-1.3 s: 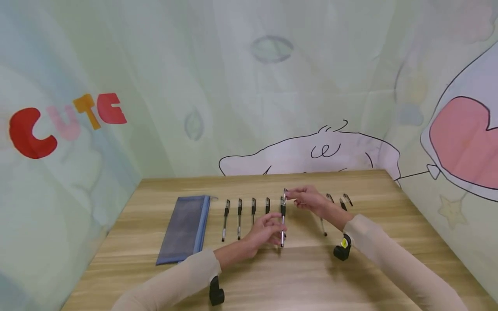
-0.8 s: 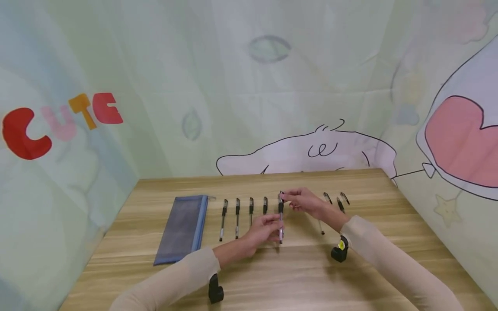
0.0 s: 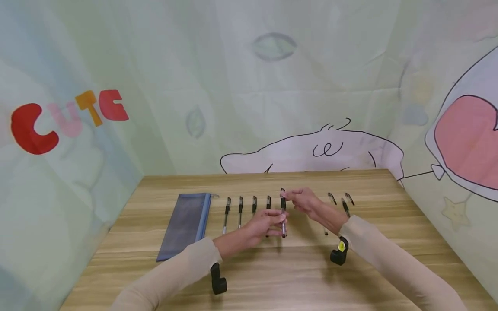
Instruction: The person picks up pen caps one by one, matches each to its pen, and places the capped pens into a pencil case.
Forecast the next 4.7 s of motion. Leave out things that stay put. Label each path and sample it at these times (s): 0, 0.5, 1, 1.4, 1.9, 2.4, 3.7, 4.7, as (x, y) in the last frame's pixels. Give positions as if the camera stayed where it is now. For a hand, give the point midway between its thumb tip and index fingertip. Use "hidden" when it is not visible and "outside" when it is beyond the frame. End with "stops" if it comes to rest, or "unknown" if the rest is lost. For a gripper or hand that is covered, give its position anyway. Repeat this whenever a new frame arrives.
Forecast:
black gel pen: (283, 214) (280, 211) (271, 207) (277, 206) (289, 209) (299, 211) stops
pen cap with black clip: (282, 194) (282, 191) (272, 188) (278, 188) (291, 194) (297, 197) stops
black gel pen: (325, 230) (325, 230) (325, 230) (325, 230) (325, 230) (325, 230) (325, 230) (320, 218)
left hand: (277, 215) (272, 212) (264, 207) (270, 207) (281, 209) (292, 212) (310, 206) (309, 206)
right hand: (271, 195) (271, 192) (288, 193) (301, 196) (307, 201) (312, 203) (326, 199) (329, 199)

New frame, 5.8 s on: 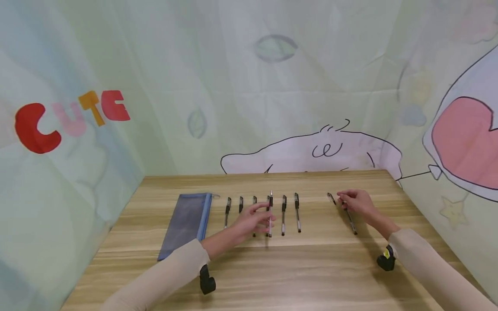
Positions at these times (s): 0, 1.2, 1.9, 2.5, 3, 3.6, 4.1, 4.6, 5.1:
black gel pen: (270, 214) (268, 217) (276, 222) (278, 222) (280, 220) (272, 217) (275, 217) (271, 215) (281, 214)
pen cap with black clip: (331, 198) (317, 191) (285, 193) (284, 192) (284, 195) (279, 196) (278, 197) (273, 198) (283, 197)
left hand: (262, 206) (259, 212) (268, 219) (271, 221) (273, 220) (267, 218) (269, 218) (264, 218) (272, 212)
right hand: (328, 194) (305, 190) (275, 193) (274, 194) (273, 196) (268, 198) (267, 198) (284, 200) (306, 201)

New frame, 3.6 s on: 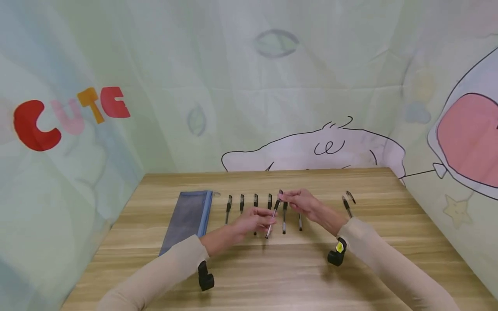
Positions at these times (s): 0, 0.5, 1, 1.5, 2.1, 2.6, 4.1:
black gel pen: (273, 216) (276, 215) (272, 214) (283, 213) (310, 210) (319, 210) (318, 209)
pen cap with black clip: (280, 194) (279, 196) (274, 196) (283, 196) (306, 194) (314, 194) (314, 195)
left hand: (267, 216) (269, 217) (265, 217) (273, 210) (297, 208) (307, 207) (342, 220)
right hand: (269, 196) (268, 196) (285, 199) (308, 199) (322, 201) (321, 203) (354, 203)

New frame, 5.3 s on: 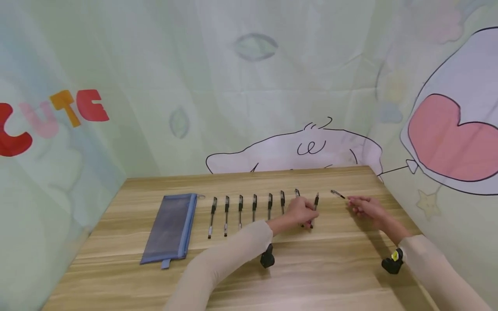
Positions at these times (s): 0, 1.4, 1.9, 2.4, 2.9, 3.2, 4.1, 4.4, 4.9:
black gel pen: (314, 210) (265, 218) (267, 218) (266, 218) (267, 215) (269, 215) (268, 209) stops
pen cap with black clip: (338, 194) (331, 194) (317, 185) (289, 183) (276, 182) (273, 185) (273, 185) (273, 187) (266, 186)
left hand: (306, 214) (260, 221) (261, 220) (260, 219) (262, 216) (263, 217) (261, 211) stops
right hand: (336, 199) (321, 195) (306, 184) (280, 181) (266, 182) (264, 185) (263, 186) (262, 188) (265, 190)

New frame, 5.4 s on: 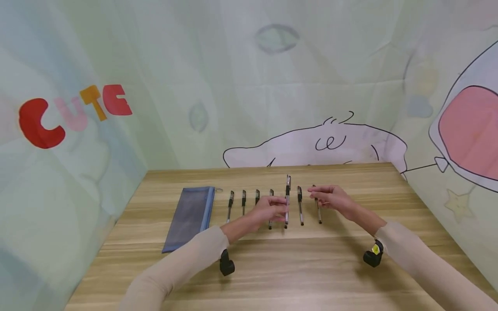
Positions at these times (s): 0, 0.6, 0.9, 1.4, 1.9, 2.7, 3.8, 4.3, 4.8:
black gel pen: (287, 200) (303, 202) (313, 202) (333, 203) stops
pen cap with black clip: (289, 181) (307, 186) (317, 186) (332, 189) stops
left hand: (279, 205) (295, 206) (304, 205) (324, 208) (325, 209) (296, 192) (191, 200) (197, 208) (198, 207)
right hand: (300, 191) (326, 194) (332, 197) (340, 198) (342, 199) (338, 199) (310, 198) (301, 200) (287, 201)

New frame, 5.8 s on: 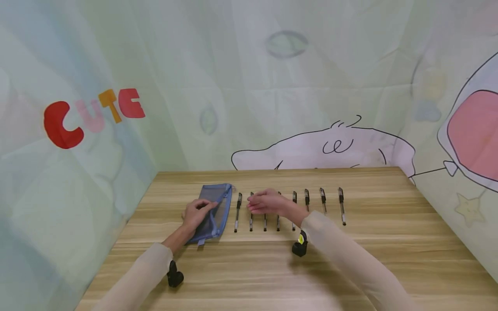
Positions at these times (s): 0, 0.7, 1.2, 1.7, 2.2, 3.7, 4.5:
black gel pen: (237, 213) (237, 213) (240, 211) (238, 207) (224, 211) (212, 206) hidden
right hand: (240, 199) (228, 204) (229, 204) (228, 197) (218, 199) (205, 211) (238, 197)

